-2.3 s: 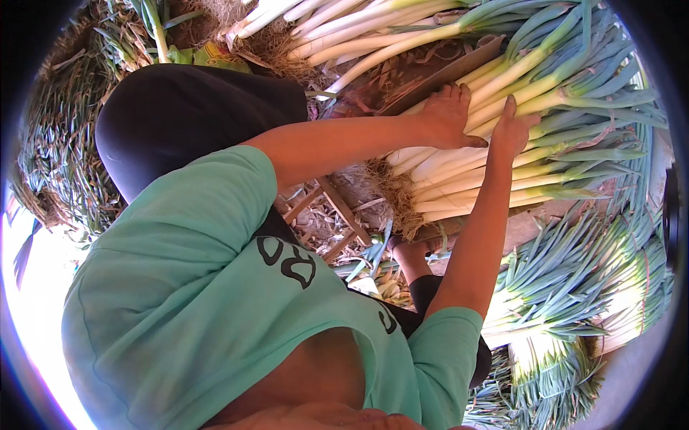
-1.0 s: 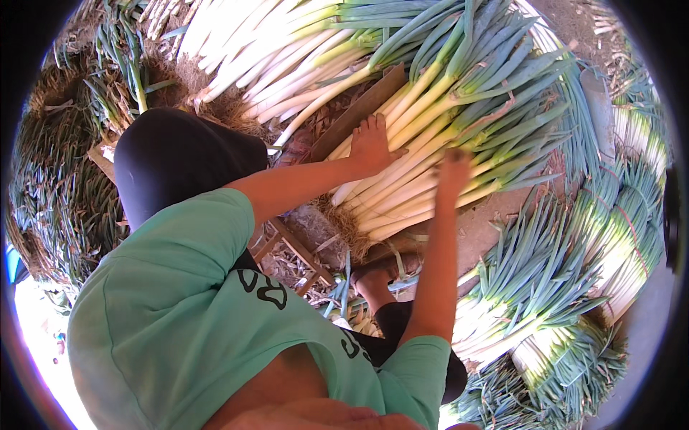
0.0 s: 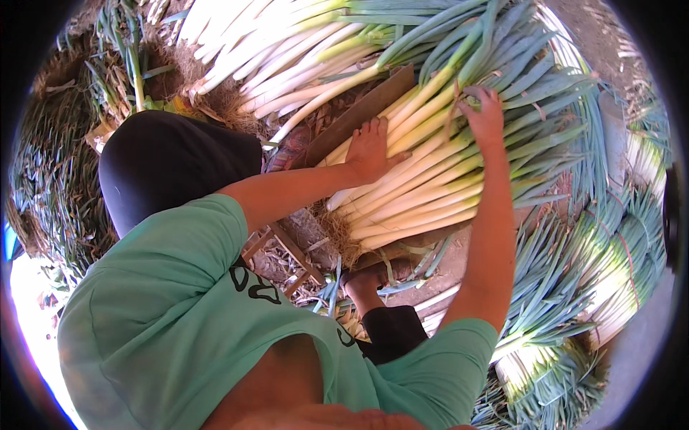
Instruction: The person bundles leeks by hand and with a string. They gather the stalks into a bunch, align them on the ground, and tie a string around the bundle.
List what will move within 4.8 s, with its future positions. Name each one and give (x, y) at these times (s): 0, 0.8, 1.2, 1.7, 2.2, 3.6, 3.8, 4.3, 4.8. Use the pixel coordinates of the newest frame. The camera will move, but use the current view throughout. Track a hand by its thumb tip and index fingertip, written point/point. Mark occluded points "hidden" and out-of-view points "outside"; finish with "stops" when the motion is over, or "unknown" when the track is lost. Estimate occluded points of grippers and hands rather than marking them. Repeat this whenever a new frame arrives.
small handful of leeks: hidden (464, 312) (471, 306) (573, 267) (436, 167) (423, 151) (423, 153) (421, 148) (428, 149)
left hand: (405, 152)/(380, 114) (379, 127)/(354, 95) (380, 125)/(357, 96) (400, 143)/(372, 108) (407, 148)/(379, 114) (407, 157)/(379, 115) (403, 175)/(381, 115) stops
right hand: (466, 96)/(472, 85) (451, 316)/(463, 324) (460, 306)/(469, 308) (598, 243)/(593, 241) (387, 182)/(416, 181) (430, 128)/(451, 127) (432, 129)/(453, 134) (360, 190)/(362, 201) (432, 119)/(440, 128)

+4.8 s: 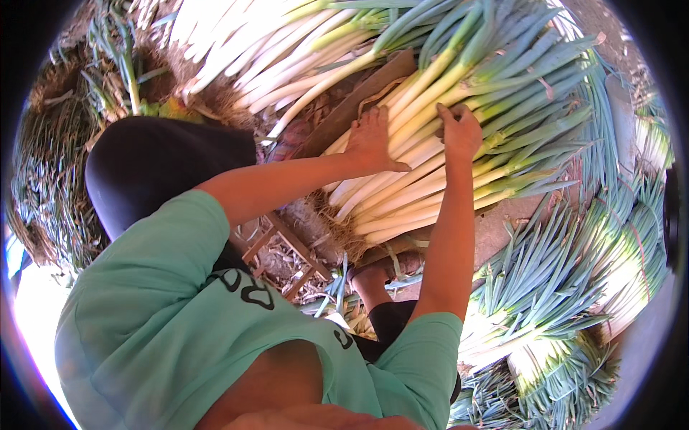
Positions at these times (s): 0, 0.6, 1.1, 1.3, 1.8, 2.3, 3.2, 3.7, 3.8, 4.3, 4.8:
small handful of leeks: hidden hidden (486, 334) (491, 338) (482, 358) outside (435, 184) (441, 163) (434, 164) (434, 169) (441, 169)
left hand: (406, 169)/(381, 106) (393, 144)/(379, 91) (380, 129)/(368, 87) (378, 129)/(367, 90) (380, 130)/(369, 85) (394, 142)/(367, 88) (411, 163)/(380, 100) stops
right hand: (440, 108)/(448, 118) (508, 298)/(508, 295) (474, 330)/(479, 339) (479, 336)/(483, 342) (466, 355)/(472, 353) outside/(497, 429) (419, 188)/(447, 185) (395, 177)/(442, 185) (380, 178)/(426, 182) (393, 181)/(421, 189) (414, 177)/(414, 181)

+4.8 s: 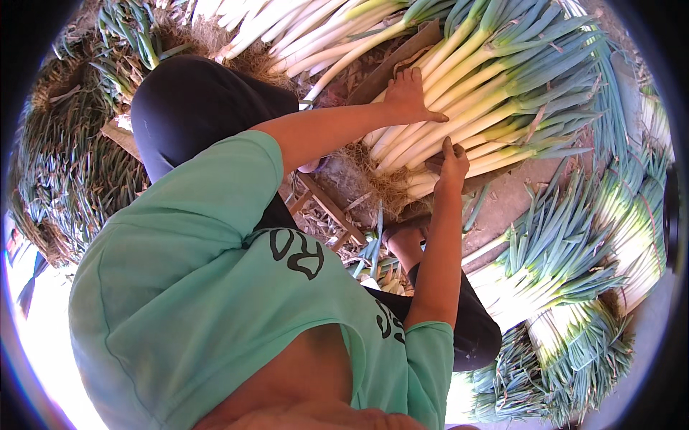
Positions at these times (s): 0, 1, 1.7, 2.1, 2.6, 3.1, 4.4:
left hand: (443, 122)/(414, 70) (447, 142)/(423, 78) (438, 139)/(413, 77) (436, 138)/(412, 76) (441, 141)/(419, 78) (444, 138)/(419, 80) outside
right hand: (447, 137)/(445, 142) (429, 149)/(439, 148) (579, 101)/(574, 105) (560, 77)/(554, 85) (521, 85)/(522, 89) (474, 95)/(477, 101) (399, 86)/(400, 87)

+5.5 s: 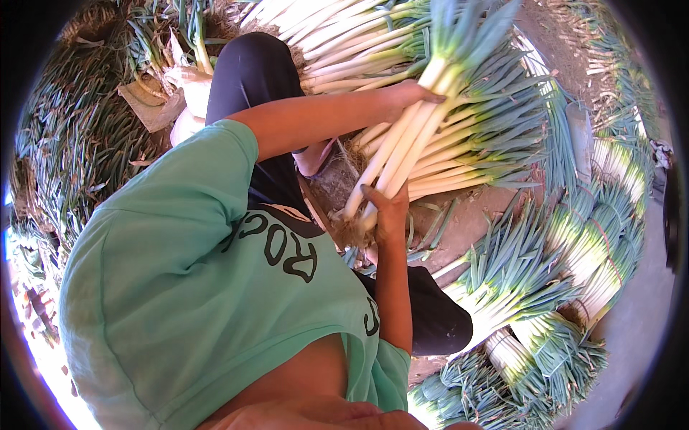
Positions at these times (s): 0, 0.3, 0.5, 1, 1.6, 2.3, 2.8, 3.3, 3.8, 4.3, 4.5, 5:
bunch of thick white leeks: (418, 116) (492, 130) (465, 137) (448, 139) (441, 134) (436, 134) (434, 144) stops
left hand: (447, 100)/(447, 102) (530, 105)/(520, 110) (421, 127)/(407, 104) (401, 140)/(386, 114) (407, 144)/(385, 115) (402, 146)/(381, 116) (411, 131)/(403, 117) (408, 139)/(408, 124) (416, 130)/(402, 104) (418, 138)/(395, 110) stops
right hand: (368, 187)/(386, 165) (428, 159)/(446, 152) (415, 155)/(427, 149) (426, 154)/(444, 158) (421, 145)/(443, 143) (417, 146)/(434, 147) (445, 113)/(448, 113) (442, 101)/(446, 105) (439, 101)/(449, 111) (448, 100)/(459, 108) (449, 99)/(463, 104) (451, 104)/(455, 107)

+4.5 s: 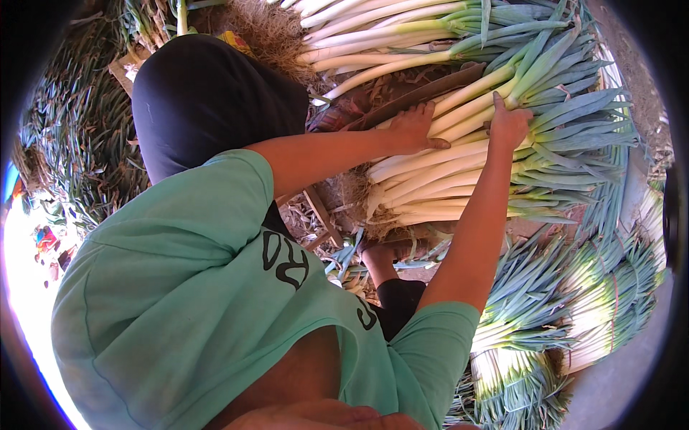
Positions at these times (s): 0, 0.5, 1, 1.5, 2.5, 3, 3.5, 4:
left hand: (448, 149)/(429, 103) (447, 147)/(430, 103) (447, 151)/(432, 103) (448, 147)/(431, 103) (452, 170)/(435, 105) (452, 168)/(434, 102) (448, 163)/(430, 100) (439, 143)/(424, 88)
right hand: (502, 102)/(518, 113) (502, 109)/(507, 113) (505, 99)/(518, 101) (499, 122)/(508, 132) (371, 204)/(385, 209) (383, 200)/(392, 205) (394, 199)/(401, 199) (468, 327)/(468, 325)

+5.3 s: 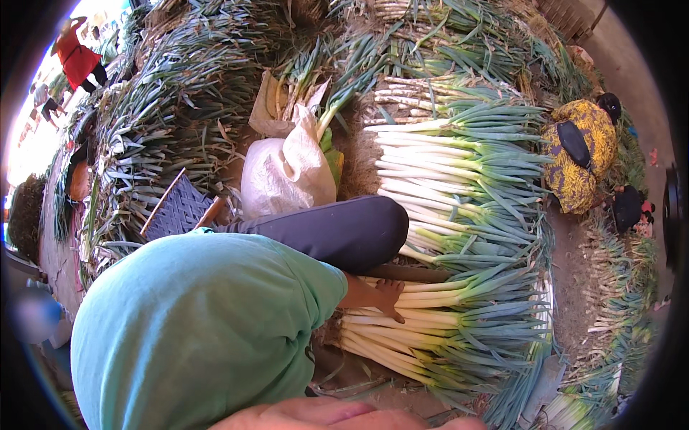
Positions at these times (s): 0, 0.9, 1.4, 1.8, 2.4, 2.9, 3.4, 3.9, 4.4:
right hand: (419, 339)/(420, 342) (412, 346)/(412, 349) (409, 350)/(408, 356) (411, 340)/(410, 352) (432, 356)/(424, 365) (434, 352)/(428, 359) (404, 342)/(403, 349) (423, 335)/(417, 339) (424, 346)/(420, 347)

